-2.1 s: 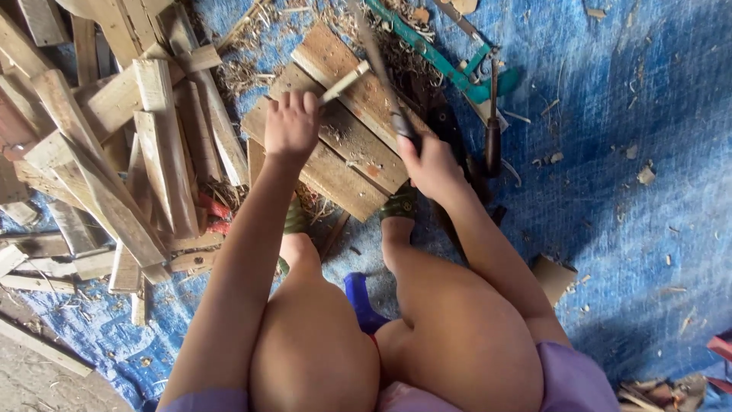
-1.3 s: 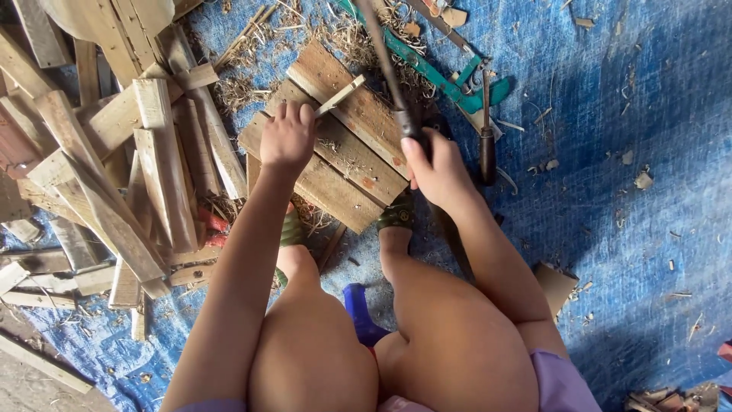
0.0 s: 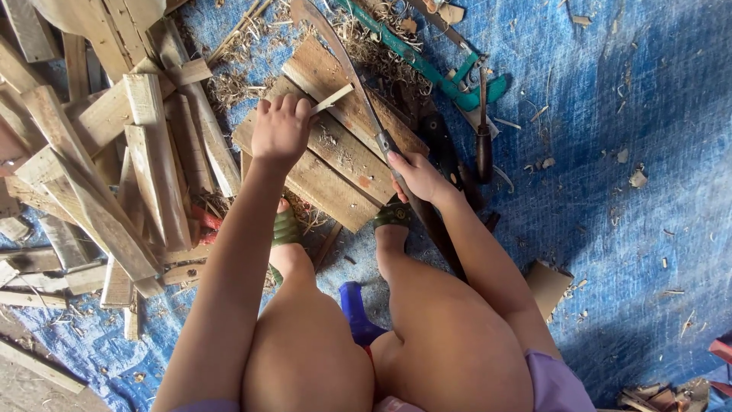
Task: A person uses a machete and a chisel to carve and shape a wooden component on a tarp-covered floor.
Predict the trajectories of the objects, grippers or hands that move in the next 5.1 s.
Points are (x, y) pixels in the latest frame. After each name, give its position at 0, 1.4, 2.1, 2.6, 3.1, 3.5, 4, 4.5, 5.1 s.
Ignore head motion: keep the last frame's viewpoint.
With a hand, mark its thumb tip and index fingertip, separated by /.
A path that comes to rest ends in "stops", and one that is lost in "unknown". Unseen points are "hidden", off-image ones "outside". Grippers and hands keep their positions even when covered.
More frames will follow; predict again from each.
curved machete with long dark handle: (382, 137) (417, 126) (430, 132) (416, 142) stops
notched wooden slat: (315, 110) (313, 109) (306, 127) stops
short plain wooden slat: (145, 183) (145, 183) (145, 183) (145, 183) (144, 174) (155, 180) (280, 170) (351, 151) (352, 147)
chisel with dark wooden handle: (483, 127) (483, 127) (483, 127) (483, 127) (481, 131) (489, 133) (479, 133) (437, 181) (427, 145)
left hand: (315, 123)/(300, 117) (319, 123)/(300, 121) (264, 162)/(234, 138) (222, 188)/(220, 199) (173, 214)/(134, 203) (188, 215)/(170, 214) (256, 207)/(252, 184) (335, 186)/(329, 134) (342, 180)/(342, 136)
right hand: (388, 152)/(395, 180) (411, 147)/(415, 161) (434, 168)/(455, 168) (429, 174)/(451, 165) (456, 171)/(474, 166) (474, 163)/(498, 156) (471, 168)/(489, 157) (460, 212)/(451, 175) (442, 159)/(443, 137)

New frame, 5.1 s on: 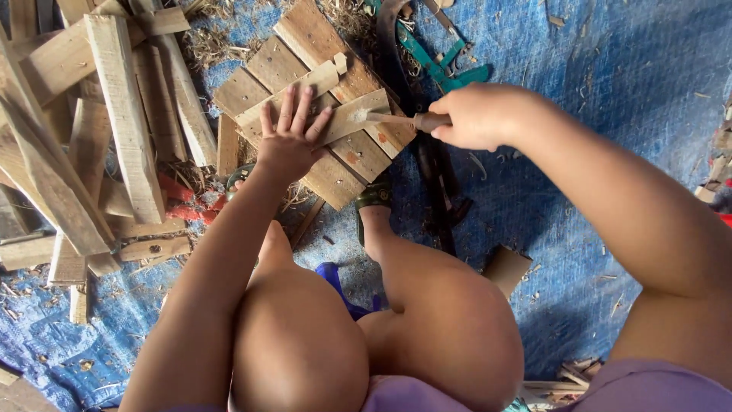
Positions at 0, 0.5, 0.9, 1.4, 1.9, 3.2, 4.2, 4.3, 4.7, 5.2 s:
chisel with dark wooden handle: (420, 121) (407, 126) (411, 129) (408, 124) (399, 121) (411, 138) (418, 128) (419, 130) (414, 131) (413, 141)
right hand: (439, 133)/(438, 114) (432, 136)/(420, 115) (424, 137)/(431, 127) (420, 138)/(432, 129) (437, 120)/(446, 138) (424, 157)/(424, 129) (427, 137)/(433, 114) (427, 137)/(434, 114) (466, 140)/(422, 116) (461, 160)/(423, 127)

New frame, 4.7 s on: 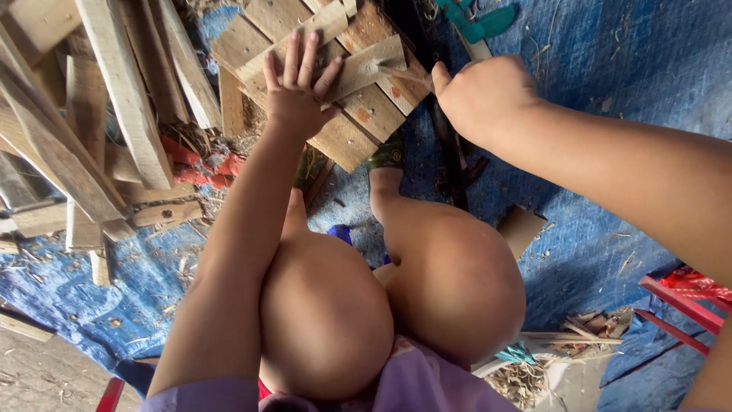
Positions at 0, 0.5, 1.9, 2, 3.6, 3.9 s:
chisel with dark wooden handle: (429, 81) (426, 93) (406, 95) (410, 95) (405, 80) (405, 83)
right hand: (489, 90)/(439, 62) (481, 113)/(440, 76) (442, 126)/(425, 76) (445, 121)/(426, 80) (455, 114)/(432, 83) (440, 120)/(424, 107)

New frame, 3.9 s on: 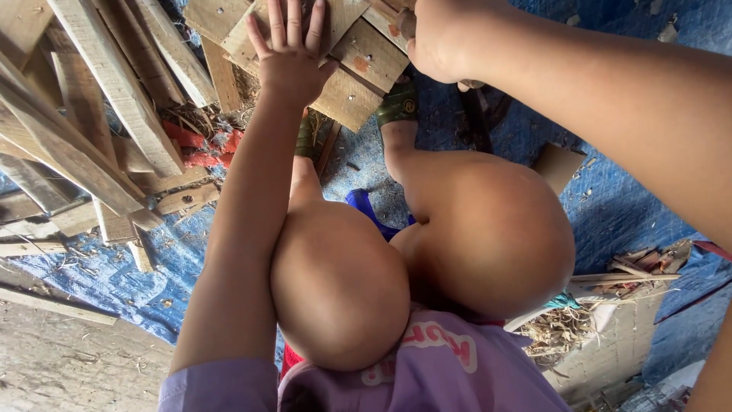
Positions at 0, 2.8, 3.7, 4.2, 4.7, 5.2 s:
chisel with dark wooden handle: (401, 18) (430, 4) outside (413, 3) (405, 23) (398, 14)
left hand: (342, 57)/(322, 4) (343, 76)/(321, 2) stops
right hand: (447, 57)/(427, 44) (447, 26)/outside (450, 14)/outside (425, 20)/(466, 26) (416, 44)/(443, 44) (455, 34)/(435, 2)

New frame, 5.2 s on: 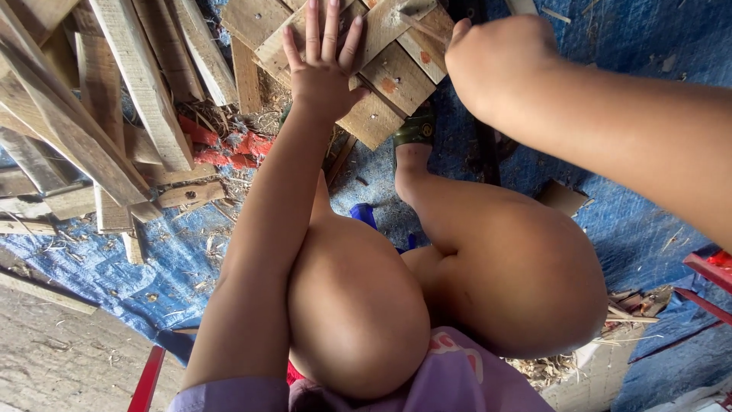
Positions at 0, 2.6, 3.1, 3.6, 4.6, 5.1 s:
chisel with dark wooden handle: (443, 40) (465, 43) (455, 36) (446, 35) (463, 40) (448, 45)
right hand: (497, 67)/(480, 34) (485, 63)/(497, 42) (459, 49)/(492, 33) (455, 32)/(469, 21) (478, 58)/(486, 14) (500, 66)/(475, 21)

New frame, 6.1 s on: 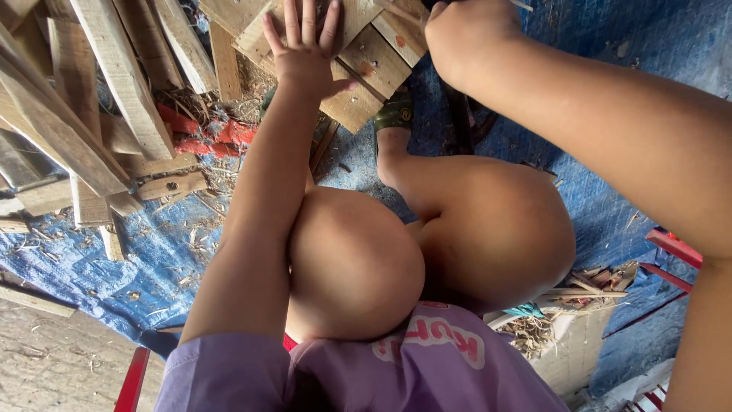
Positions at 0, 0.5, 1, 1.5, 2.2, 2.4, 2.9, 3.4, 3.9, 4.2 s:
chisel with dark wooden handle: (420, 22) (411, 7) (423, 23) (441, 19) (429, 12) (431, 29) (441, 24) (435, 31) (419, 33) (420, 22)
right hand: (467, 47)/(458, 12) (449, 19)/(447, 37) (426, 36)/(449, 33) (456, 40)/(467, 9) (479, 17)/outside (438, 49)/(461, 41) (446, 39)/(456, 1) (440, 41)/(450, 39) (429, 52)/(456, 65) (417, 29)/(454, 53)

